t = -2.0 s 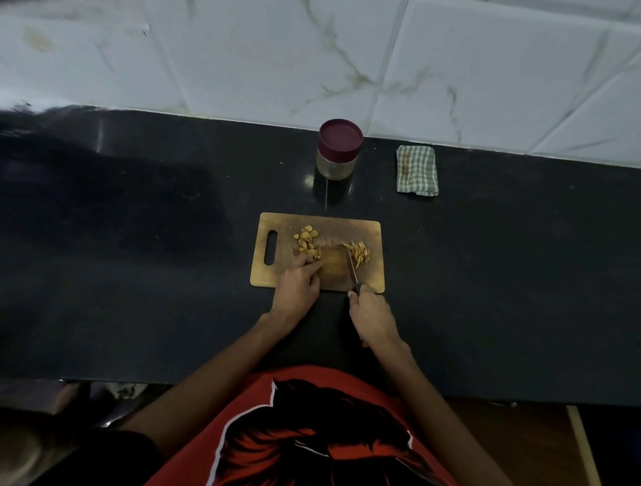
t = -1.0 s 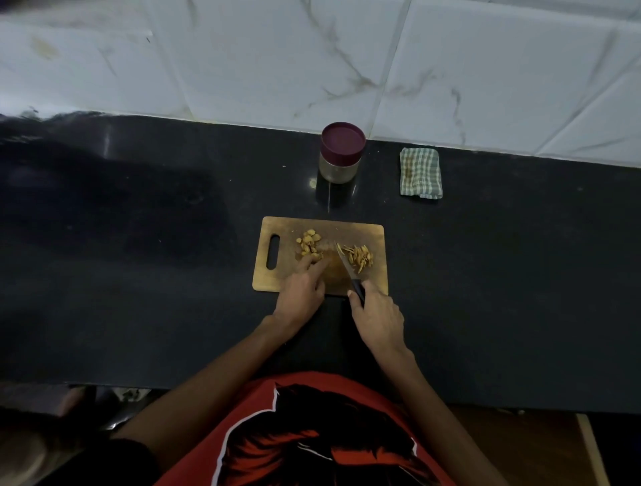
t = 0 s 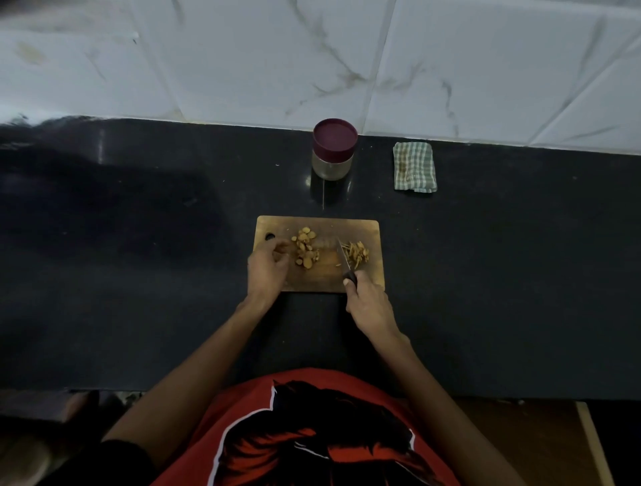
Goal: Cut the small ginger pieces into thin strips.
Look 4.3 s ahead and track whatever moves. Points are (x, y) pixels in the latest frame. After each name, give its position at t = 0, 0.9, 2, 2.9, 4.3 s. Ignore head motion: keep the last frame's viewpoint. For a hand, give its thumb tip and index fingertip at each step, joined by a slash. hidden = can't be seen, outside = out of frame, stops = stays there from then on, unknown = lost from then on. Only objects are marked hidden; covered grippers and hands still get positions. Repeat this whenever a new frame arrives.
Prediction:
small ginger slice: hidden (314, 256) (328, 254) stops
left hand: (284, 254)/(289, 241) (310, 264)/(309, 256) (304, 239)/(308, 231) (310, 254)/(313, 248) (326, 255)/(333, 240)

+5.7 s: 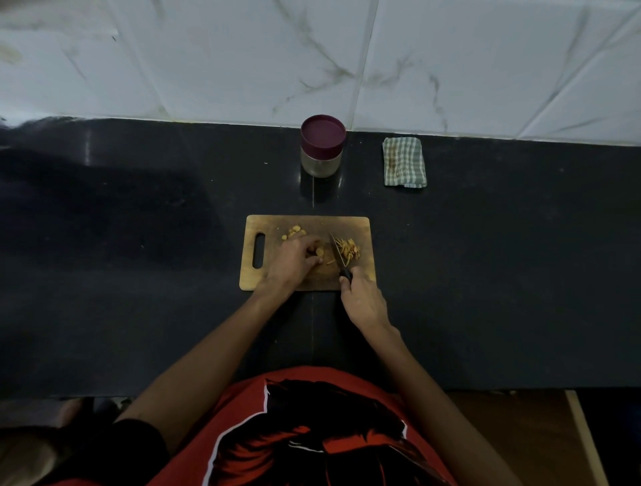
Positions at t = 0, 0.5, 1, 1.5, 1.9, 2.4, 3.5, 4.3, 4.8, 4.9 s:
black-handled knife: (340, 260) (332, 259) (325, 259) (328, 274) (334, 266) (326, 262) (333, 266) (337, 280) (330, 268) (328, 265)
right hand: (342, 275)/(345, 277) (331, 277)/(335, 279) (325, 278)/(329, 283) (329, 296)/(332, 303) (331, 283)/(333, 293) (324, 278)/(326, 287) (331, 283)/(333, 293) (338, 290)/(335, 303) (328, 284)/(328, 297) (326, 281)/(327, 294)

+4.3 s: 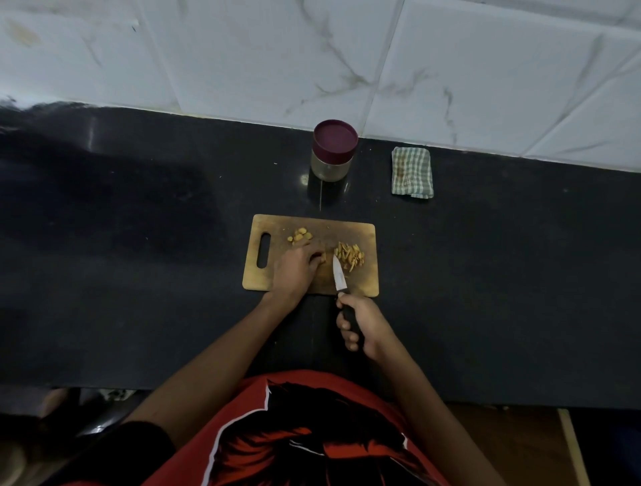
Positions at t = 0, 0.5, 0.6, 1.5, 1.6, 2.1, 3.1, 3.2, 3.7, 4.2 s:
black-handled knife: (342, 286) (335, 273) (332, 270) (332, 280) (335, 277) (334, 273) (329, 275) (331, 281) (338, 276) (329, 269)
right hand: (342, 296)/(338, 308) (332, 289)/(331, 302) (330, 286)/(330, 299) (332, 302)/(335, 308) (335, 298)/(339, 306) (331, 289)/(332, 299) (328, 296)/(331, 303) (331, 304)/(334, 311) (333, 293)/(333, 303) (324, 288)/(328, 296)

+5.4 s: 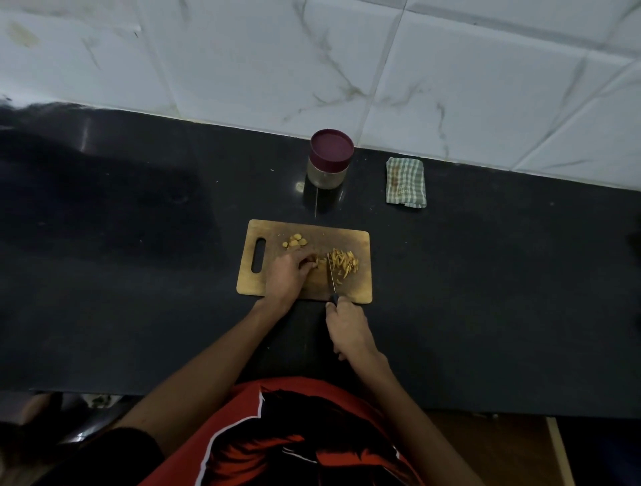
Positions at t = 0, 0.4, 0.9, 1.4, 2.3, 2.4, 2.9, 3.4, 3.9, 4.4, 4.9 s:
black-handled knife: (332, 281) (333, 284) (333, 293) (325, 279) (322, 275) (322, 275) (321, 272) (333, 282) (322, 283) (325, 278) (327, 273)
left hand: (312, 262)/(316, 252) (312, 262)/(316, 251) (312, 261)/(317, 250) (313, 261)/(315, 254) (311, 261)/(316, 254) (311, 261)/(316, 254) (312, 261)/(315, 255) (313, 261)/(316, 256) (308, 256)/(315, 251) (302, 249)/(308, 242) (295, 245)/(301, 238)
right hand: (329, 302)/(330, 311) (328, 303)/(327, 312) (330, 303)/(326, 316) (323, 295)/(324, 309) (317, 295)/(320, 304) (317, 295)/(320, 304) (318, 296)/(321, 304) (327, 301)/(330, 312) (321, 302)/(322, 312) (324, 297)/(325, 307) (326, 293)/(328, 304)

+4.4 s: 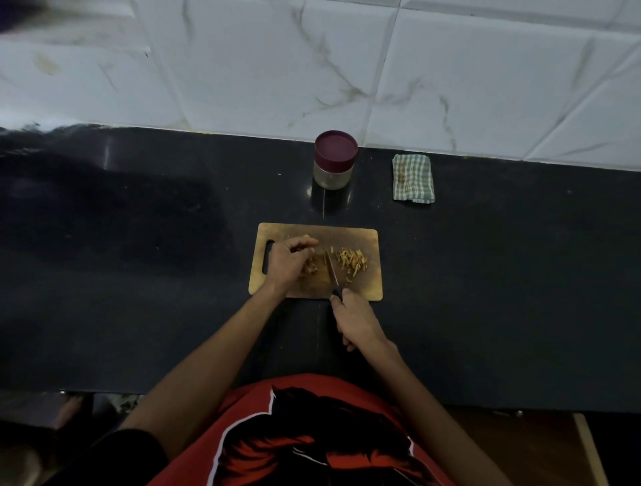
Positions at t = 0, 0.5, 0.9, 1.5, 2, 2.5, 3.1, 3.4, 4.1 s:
left hand: (310, 249)/(316, 242) (303, 245)/(309, 238) (292, 257)/(294, 252) (304, 270)/(307, 265) (313, 260)/(314, 260) (316, 260)/(324, 254) (321, 266)/(327, 257) (321, 268)/(325, 262) (319, 268)/(323, 265)

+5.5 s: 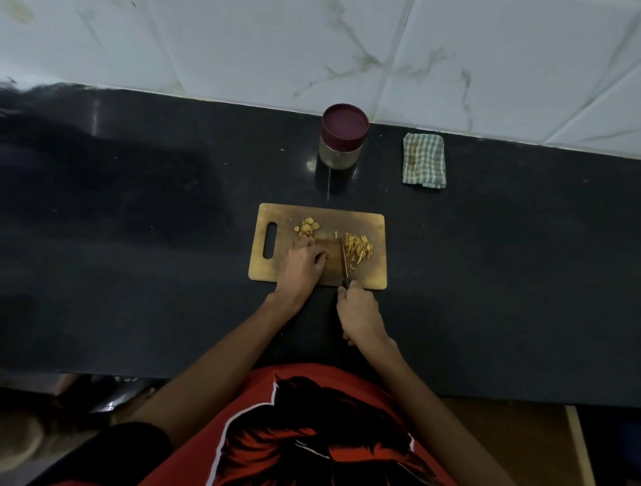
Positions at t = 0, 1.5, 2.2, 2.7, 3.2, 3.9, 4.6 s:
black-handled knife: (345, 266) (347, 263) (331, 264) (329, 261) (332, 272) (332, 266) (331, 266)
right hand: (339, 285)/(342, 296) (342, 284)/(344, 294) (329, 284)/(332, 293) (328, 280)/(331, 288) (332, 292)/(336, 300) stops

